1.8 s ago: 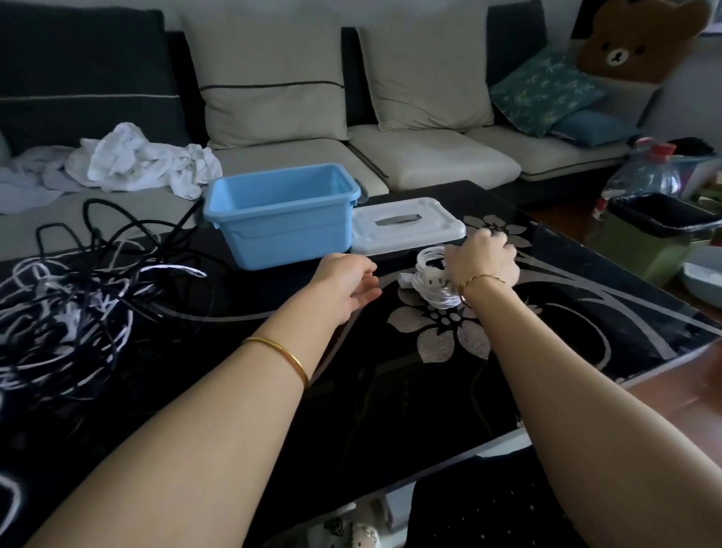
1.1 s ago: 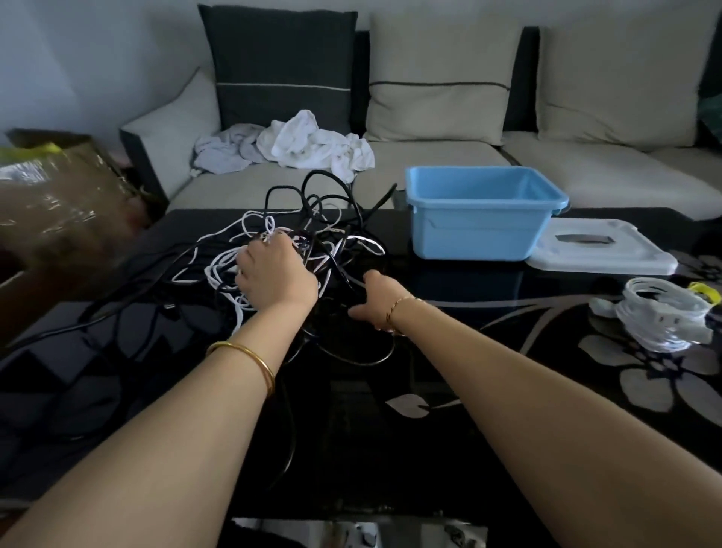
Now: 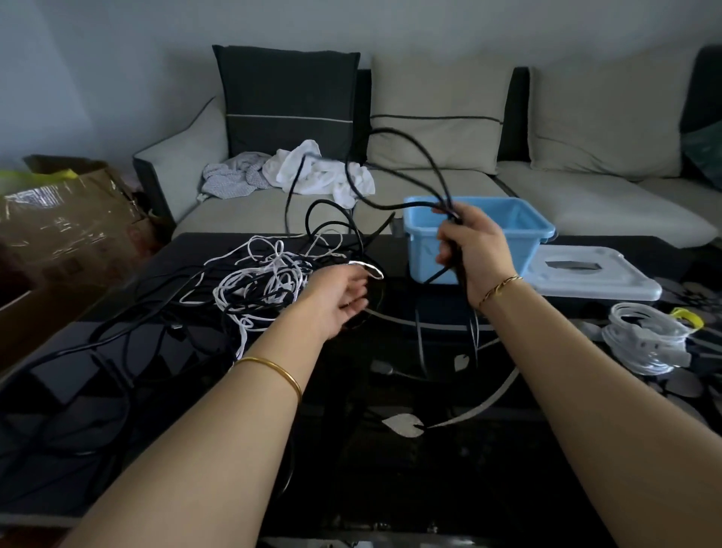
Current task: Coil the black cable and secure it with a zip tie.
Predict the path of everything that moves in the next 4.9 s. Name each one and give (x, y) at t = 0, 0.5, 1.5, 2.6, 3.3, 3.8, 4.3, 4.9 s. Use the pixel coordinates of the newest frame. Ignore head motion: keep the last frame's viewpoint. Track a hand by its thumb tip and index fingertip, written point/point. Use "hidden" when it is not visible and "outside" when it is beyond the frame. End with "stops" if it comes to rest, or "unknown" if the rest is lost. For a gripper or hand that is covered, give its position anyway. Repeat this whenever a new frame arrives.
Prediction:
black USB cable: (434, 215) (472, 214) (465, 277) (478, 274) (460, 283) (455, 288) (475, 287) (461, 284)
tangled white cables: (262, 282) (262, 282) (262, 282) (262, 282) (264, 325) (262, 287) stops
left hand: (365, 275)/(367, 274) (347, 302)/(336, 289) (387, 265)/(392, 258) (335, 313)/(332, 302) (322, 269)/(321, 259) (292, 333)/(302, 333) (316, 333)/(325, 340) (342, 348)/(348, 352)
right hand: (443, 230)/(434, 211) (500, 245)/(494, 231) (508, 301)/(507, 285) (435, 290)/(408, 289) (313, 317)/(312, 323) (316, 414)/(309, 412) (351, 440)/(349, 431) (444, 261)/(440, 268)

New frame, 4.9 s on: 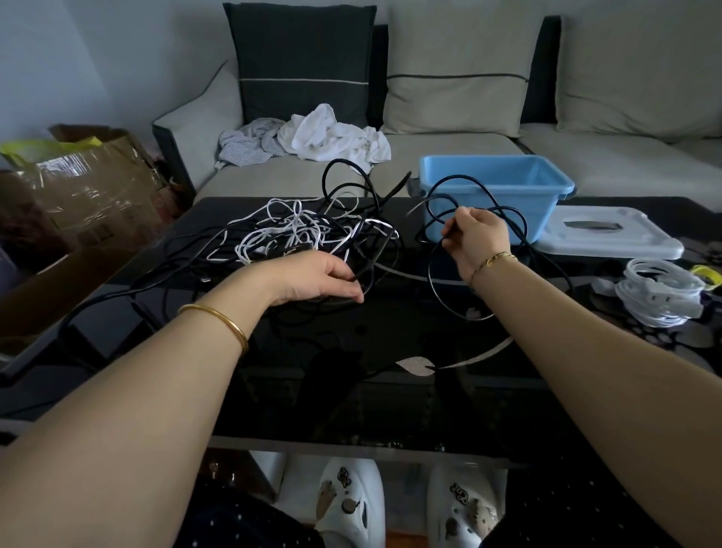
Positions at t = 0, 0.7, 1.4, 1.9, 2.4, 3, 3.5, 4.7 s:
black USB cable: (474, 232) (459, 240) (472, 229) (488, 232) (482, 229) (509, 238) (486, 225) (457, 201)
left hand: (359, 294)/(365, 298) (325, 310)/(323, 319) (354, 247)/(354, 261) (375, 224)/(384, 233) (435, 203)/(452, 221) (500, 177)/(524, 182) (427, 147)/(440, 134) (446, 134)/(494, 148)
right hand: (459, 214)/(454, 221) (390, 217)/(400, 213) (382, 226)/(382, 219) (418, 211)/(394, 176) (499, 194)/(486, 153) (542, 175)/(531, 191) (446, 243)/(459, 259) (474, 206)/(466, 225)

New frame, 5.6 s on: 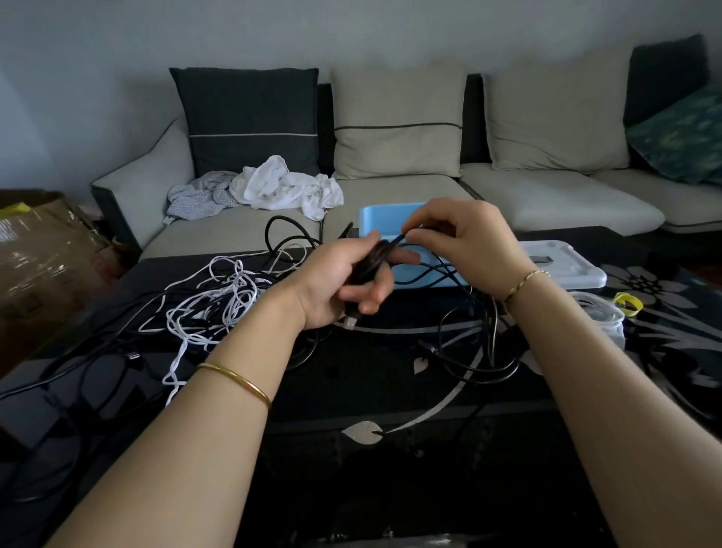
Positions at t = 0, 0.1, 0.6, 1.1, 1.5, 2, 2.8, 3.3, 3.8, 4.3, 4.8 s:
black USB cable: (389, 262) (384, 265) (367, 272) (349, 278) (382, 261) (391, 284) (330, 264) (327, 272) (377, 279) (369, 258) (336, 274)
left hand: (380, 236)/(417, 269) (381, 235)/(419, 269) (333, 201)/(370, 202) (315, 219)/(335, 225) (366, 252)/(369, 274) (390, 268)/(409, 304) (284, 215)/(318, 210) (300, 212)/(322, 239) (387, 238)/(415, 296) (356, 210)/(407, 232) (334, 225)/(354, 254)
right hand: (407, 229)/(404, 228) (409, 231)/(404, 233) (373, 318)/(357, 316) (346, 319)/(352, 356) (400, 212)/(423, 251) (437, 238)/(444, 245) (357, 298)/(339, 301) (356, 307)/(352, 318) (438, 225)/(414, 207) (379, 289)/(384, 299) (369, 334)/(363, 344)

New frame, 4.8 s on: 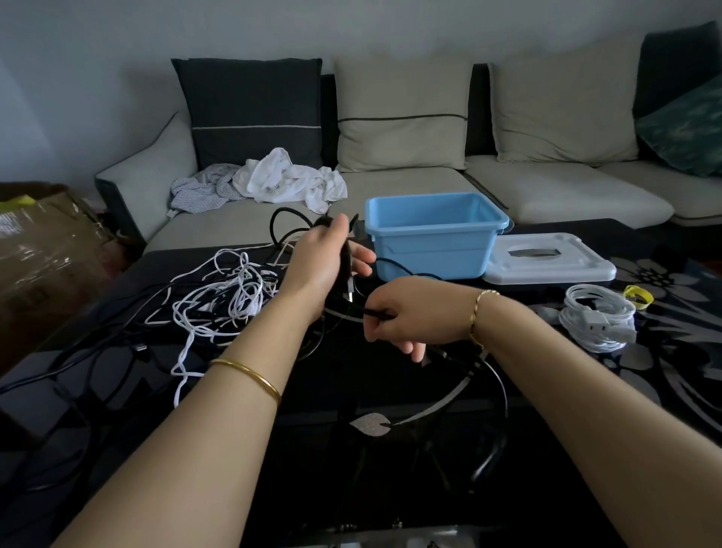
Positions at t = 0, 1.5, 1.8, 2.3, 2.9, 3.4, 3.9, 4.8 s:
black USB cable: (344, 266) (375, 281) (368, 267) (333, 256) (359, 261) (326, 260) (349, 234) (393, 280)
left hand: (342, 216)/(361, 245) (376, 254)/(418, 281) (366, 232)/(408, 246) (319, 225)/(356, 221) (351, 226)/(395, 238) (297, 212)/(320, 226) (373, 226)/(360, 255) (414, 290)/(402, 317)
right hand: (377, 326)/(372, 336) (416, 239)/(417, 246) (438, 247)/(451, 227) (492, 286)/(469, 280) (423, 267)/(407, 269) (377, 322)/(368, 328) (400, 271)/(396, 273) (441, 235)/(458, 224)

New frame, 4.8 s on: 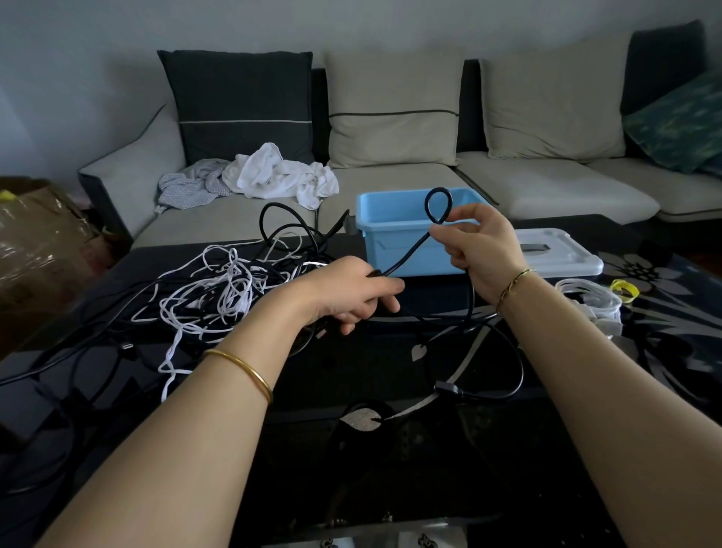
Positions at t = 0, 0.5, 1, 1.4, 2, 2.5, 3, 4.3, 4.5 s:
black USB cable: (384, 275) (364, 313) (325, 237) (316, 256) (374, 249) (361, 263) (348, 249) (332, 247) (311, 232)
left hand: (404, 284)/(392, 312) (387, 308)/(391, 341) (294, 178)/(349, 193) (296, 201)/(320, 222) (393, 252)/(379, 275) (371, 222)/(391, 259) (351, 216)/(373, 253) (328, 201)/(359, 229) (289, 179)/(327, 190)
right hand: (431, 229)/(448, 218) (472, 244)/(466, 253) (389, 300)/(387, 311) (367, 320)/(373, 323) (405, 255)/(392, 261) (435, 281)/(432, 284) (440, 297)/(428, 292) (452, 278)/(452, 287) (415, 304)/(428, 318)

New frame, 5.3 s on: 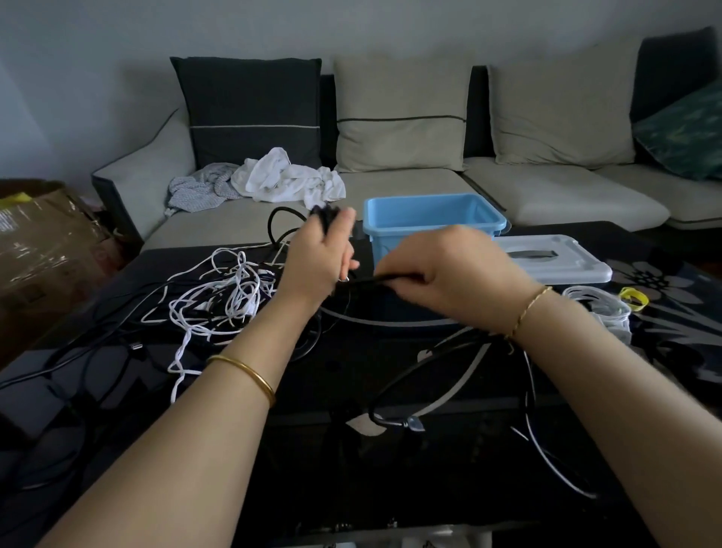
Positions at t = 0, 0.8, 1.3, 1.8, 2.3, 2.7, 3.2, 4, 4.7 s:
black USB cable: (336, 243) (370, 248) (336, 239) (347, 238) (388, 284) (370, 241) (369, 235) (368, 241) (303, 218)
left hand: (349, 207)/(353, 235) (374, 208)/(406, 220) (314, 182)/(333, 195) (388, 243)/(364, 245) (395, 303)/(371, 297) (378, 241)/(357, 250) (377, 245)/(360, 261) (376, 200)/(406, 229) (275, 174)/(302, 172)
right hand: (380, 276)/(367, 279) (405, 271)/(419, 275) (385, 347)/(384, 335) (379, 316)/(375, 314) (442, 258)/(434, 264) (403, 311)/(394, 314) (386, 253)/(372, 262) (396, 301)/(389, 312) (458, 259)/(450, 282)

